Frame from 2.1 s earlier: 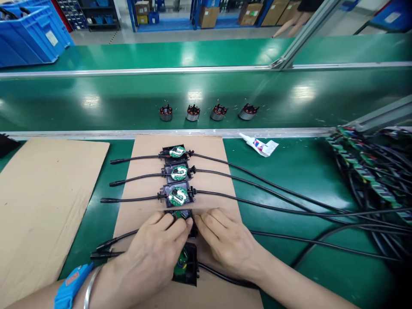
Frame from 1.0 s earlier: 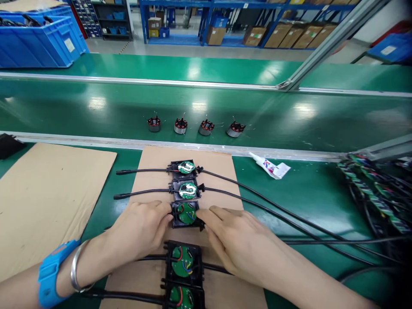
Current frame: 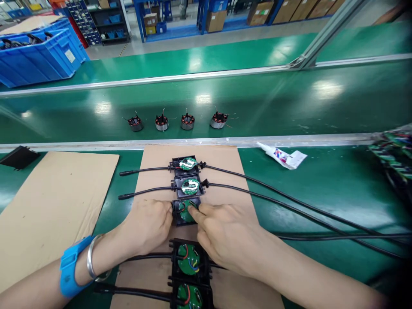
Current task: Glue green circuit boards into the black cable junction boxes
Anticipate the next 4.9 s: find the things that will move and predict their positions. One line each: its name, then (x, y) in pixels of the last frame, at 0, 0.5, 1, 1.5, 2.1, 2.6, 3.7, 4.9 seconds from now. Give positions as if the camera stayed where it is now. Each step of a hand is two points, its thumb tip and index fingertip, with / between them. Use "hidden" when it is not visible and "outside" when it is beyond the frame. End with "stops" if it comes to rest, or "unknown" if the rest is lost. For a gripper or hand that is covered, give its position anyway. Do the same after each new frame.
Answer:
black junction box with green circuit board and cables: (187, 211) (188, 213) (188, 214) (191, 214) (192, 215) (190, 214) (186, 224) (186, 224)
left hand: (168, 209)/(165, 222) (161, 226)/(178, 206) (164, 229)/(181, 211) (181, 228)/(189, 233) (177, 234)/(199, 222) (179, 235)/(205, 229) (166, 196)/(173, 186) (168, 189)/(167, 197)
right hand: (203, 224)/(193, 217) (204, 232)/(195, 224) (205, 233)/(192, 222) (212, 228)/(210, 237) (218, 221)/(215, 225) (213, 218)/(205, 220) (219, 189)/(212, 184) (203, 197)/(190, 193)

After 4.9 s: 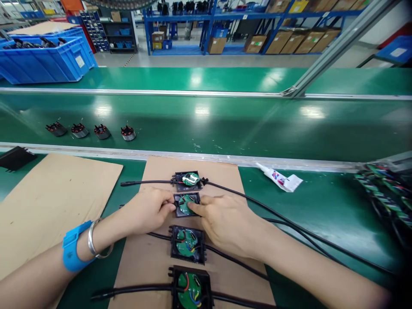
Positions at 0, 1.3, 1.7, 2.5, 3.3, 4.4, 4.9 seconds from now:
black junction box with green circuit board and cables: (187, 204) (185, 211) (185, 213) (185, 213) (189, 215) (183, 220) (183, 220)
left hand: (170, 205)/(169, 213) (163, 213)/(171, 204) (161, 224)/(177, 209) unknown
right hand: (205, 215)/(191, 209) (197, 223)/(190, 219) (198, 225)/(188, 219) (204, 219)/(204, 226) (206, 218)/(200, 215) (215, 189)/(205, 180) (205, 187)/(192, 187)

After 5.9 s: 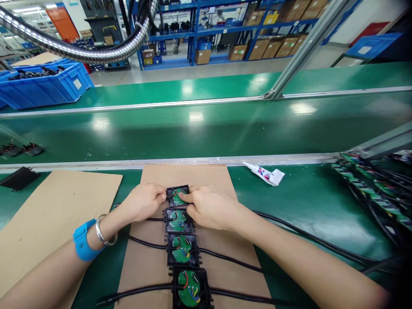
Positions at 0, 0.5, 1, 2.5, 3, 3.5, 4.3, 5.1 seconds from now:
left hand: (163, 195)/(161, 206) (161, 201)/(167, 193) (162, 205)/(174, 194) (172, 211)/(183, 204) (171, 206)/(188, 198) (173, 208)/(189, 198) (162, 195)/(163, 198) (158, 239)/(161, 237)
right hand: (191, 204)/(180, 197) (190, 204)/(181, 198) (188, 206)/(183, 201) (197, 195)/(199, 209) (195, 198)/(199, 199) (198, 196)/(191, 198) (163, 206)/(169, 201) (172, 255)/(166, 241)

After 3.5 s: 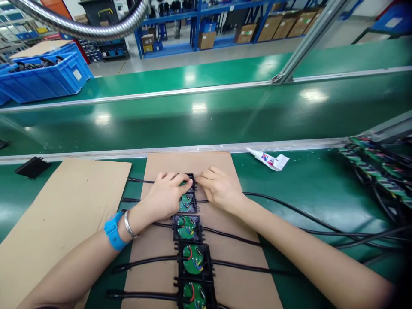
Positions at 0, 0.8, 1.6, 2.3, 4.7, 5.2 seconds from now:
black junction box with green circuit board and cables: (187, 182) (175, 181) (180, 184) (180, 184) hidden hidden
empty black plastic housing: (33, 167) (33, 167) (33, 167) (33, 167) (104, 190) (100, 191)
left hand: (178, 192)/(193, 184) (167, 181)/(168, 184) (164, 219)/(167, 218) (146, 284)/(149, 276) outside outside
right hand: (202, 181)/(195, 184) (168, 190)/(174, 187) (178, 231)/(172, 220) outside/(248, 291) (89, 208)/(85, 199) unknown

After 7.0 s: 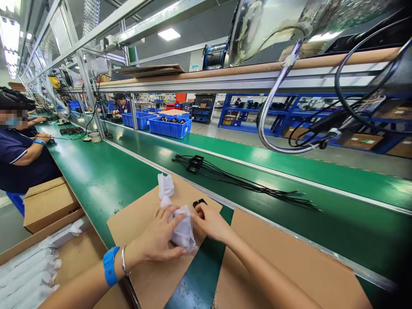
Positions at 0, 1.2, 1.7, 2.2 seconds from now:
white wrapping sleeve of housings: (182, 228) hidden (202, 219) (186, 235)
white wrapping sleeve of housings: (165, 189) (165, 189) (152, 206) (144, 196)
left hand: (183, 253)/(186, 217) (182, 256)/(187, 225) (151, 210)/(153, 205) (143, 208)/(146, 204)

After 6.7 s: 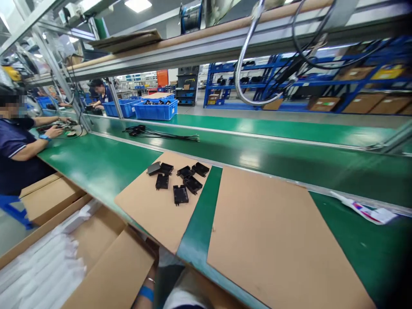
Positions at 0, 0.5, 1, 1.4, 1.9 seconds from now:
empty black plastic housing: (180, 195) (180, 195) (180, 195) (186, 201) (188, 206)

